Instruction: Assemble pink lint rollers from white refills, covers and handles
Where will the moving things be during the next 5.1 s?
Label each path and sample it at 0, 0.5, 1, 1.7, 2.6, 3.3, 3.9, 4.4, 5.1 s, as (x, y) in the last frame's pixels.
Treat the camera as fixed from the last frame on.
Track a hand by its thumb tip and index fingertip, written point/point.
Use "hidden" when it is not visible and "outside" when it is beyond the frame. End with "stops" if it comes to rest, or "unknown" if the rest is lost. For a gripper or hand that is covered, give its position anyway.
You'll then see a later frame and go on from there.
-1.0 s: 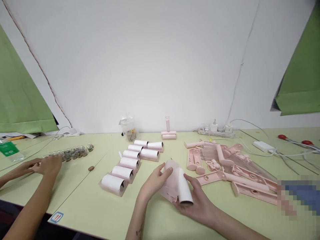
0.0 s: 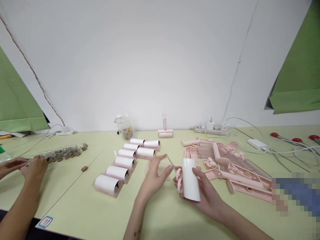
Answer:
white refill roll: (191, 179) (185, 189) (186, 193) (176, 170) (180, 172) (190, 176) (165, 171) (166, 170) (181, 183)
pink roller frame: (193, 154) (193, 154) (193, 154) (193, 154) (193, 154) (193, 154) (193, 154) (195, 151) (193, 195)
round pink end cap: (179, 180) (176, 196) (177, 198) (182, 180) (186, 182) (189, 191) (166, 186) (169, 184) (178, 201)
left hand: (170, 167)/(165, 156) (172, 162)/(175, 157) (181, 172)/(185, 166) (177, 174)/(185, 163) (184, 180)/(187, 177) (185, 172)/(175, 158) (164, 157)/(165, 160) (163, 157)/(164, 159) (185, 168)/(186, 164)
right hand: (190, 167)/(180, 170) (181, 174)/(175, 185) (180, 176)/(177, 191) (190, 165)/(182, 166) (194, 166)/(189, 167) (186, 193)/(187, 160) (195, 159)/(198, 157) (207, 143)/(205, 145) (192, 171)/(188, 168)

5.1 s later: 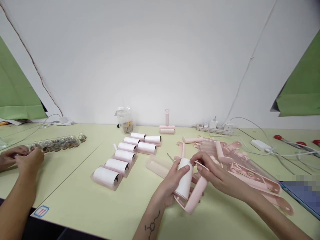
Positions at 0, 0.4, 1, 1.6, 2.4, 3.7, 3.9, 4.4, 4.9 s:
white refill roll: (184, 180) (190, 185) (194, 189) (198, 191) (187, 170) (190, 191) (189, 197) stops
translucent roller cover: (158, 167) (158, 167) (158, 167) (158, 167) (173, 181) (190, 194) (189, 202) stops
pink roller frame: (197, 193) (200, 199) (203, 203) (212, 198) (192, 161) (190, 180) (188, 187) stops
left hand: (190, 166)/(189, 162) (205, 197)/(197, 168) (206, 218)/(201, 181) (203, 208)/(204, 178) (164, 187)/(167, 161) (181, 196)/(179, 175) (178, 202)/(177, 180) (178, 206)/(177, 180) (178, 206)/(179, 180)
right hand: (197, 168)/(192, 165) (203, 170)/(197, 168) (213, 186)/(211, 189) (208, 168)/(196, 165) (190, 160)/(183, 153) (195, 145)/(195, 144) (192, 144)/(193, 141) (203, 141)/(197, 140) (202, 149)/(205, 149)

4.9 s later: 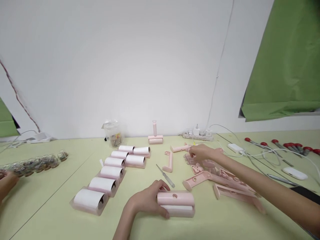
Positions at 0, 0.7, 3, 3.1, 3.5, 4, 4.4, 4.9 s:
white refill roll: (178, 209) (177, 210) (179, 223) (179, 223) (179, 223) (179, 219) (181, 218) (180, 225)
translucent roller cover: (178, 213) (178, 214) (179, 227) (179, 227) (179, 227) (178, 223) (180, 223) (178, 232)
pink roller frame: (175, 198) (175, 199) (181, 212) (181, 212) (181, 212) (175, 207) (176, 208) (175, 217)
translucent pink handle: (190, 156) (184, 175) (178, 180) (176, 182) (173, 184) (177, 190) (175, 190) (178, 191)
left hand: (168, 220)/(169, 191) (170, 221)/(169, 190) (180, 183)/(174, 176) (179, 184)/(173, 177) (178, 190)/(171, 176) (172, 225)/(169, 198) (173, 226)/(169, 195) (181, 233)/(170, 197)
right hand: (189, 157)/(191, 156) (188, 178)/(180, 176) unknown

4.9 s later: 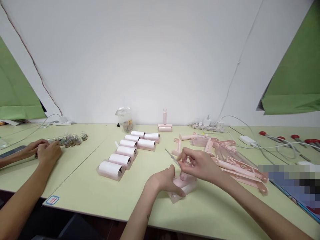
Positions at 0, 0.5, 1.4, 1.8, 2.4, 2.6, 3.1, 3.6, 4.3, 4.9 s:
white refill roll: (187, 189) (179, 197) (182, 191) (181, 191) (184, 188) (184, 189) (185, 189) (184, 188) (188, 190) hidden
translucent roller cover: (185, 193) (178, 201) (183, 194) (182, 194) (184, 191) (184, 192) (184, 192) (184, 191) (187, 193) (167, 180)
pink roller frame: (183, 182) (181, 185) (177, 185) (180, 182) (187, 181) (189, 181) (188, 181) (188, 181) (187, 183) (167, 174)
pink handle cap with hanging loop: hidden hidden hidden hidden (193, 145) (194, 139) (186, 153) (187, 156) (187, 157) (187, 162)
left hand: (185, 199)/(177, 175) (187, 199)/(179, 179) (180, 198)/(171, 181) (172, 189)/(176, 174) (198, 173)/(186, 155) (200, 164)/(199, 169) (197, 167)/(190, 171) (194, 173)/(191, 169) (182, 160)/(187, 164) (187, 164)/(186, 165)
right hand: (180, 164)/(183, 166) (176, 161)/(183, 172) (177, 162)/(180, 175) (174, 163)/(182, 174) (199, 141)/(189, 137) (198, 140)/(188, 135) (185, 153)/(183, 153) (184, 157)/(187, 159) unknown

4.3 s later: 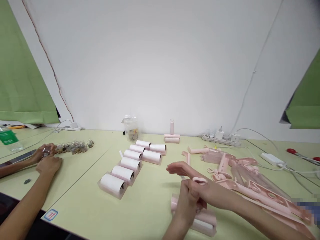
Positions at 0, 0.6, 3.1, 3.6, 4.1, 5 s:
white refill roll: (201, 225) hidden (188, 141) stops
translucent roller cover: (201, 230) (174, 211) (188, 144) stops
pink roller frame: (200, 215) (175, 203) (188, 137) stops
pink handle cap with hanging loop: (199, 181) (200, 188) (190, 121) stops
white refill roll: (113, 183) (113, 183) (113, 183) (107, 184) (159, 196) (193, 199)
translucent roller cover: (111, 191) (111, 191) (111, 191) (108, 193) (156, 203) (175, 189)
left hand: (193, 185)/(199, 188) (199, 188)/(197, 188) unknown

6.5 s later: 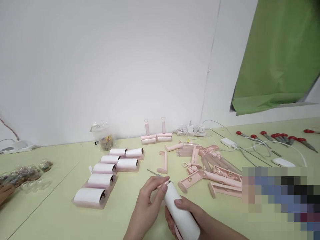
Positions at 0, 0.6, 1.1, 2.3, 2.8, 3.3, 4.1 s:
white refill roll: (181, 212) (181, 214) (164, 185) (159, 194) (138, 182) (146, 183) (168, 198)
pink roller frame: (165, 161) (165, 161) (165, 161) (165, 161) (168, 159) (155, 186) (178, 205)
round pink end cap: (178, 231) (178, 231) (176, 191) (156, 224) (139, 209) (149, 206) outside
left hand: (165, 185)/(170, 178) (173, 197)/(174, 182) (167, 194)/(170, 176) (152, 175)/(158, 170) (126, 172)/(131, 170) (133, 173)/(136, 168) (177, 234)/(168, 184)
right hand: (173, 197)/(168, 214) (173, 206)/(163, 202) (185, 170)/(173, 170) (162, 196)/(157, 156) (162, 149)/(162, 151) (149, 171)/(148, 172) (185, 200)/(181, 197)

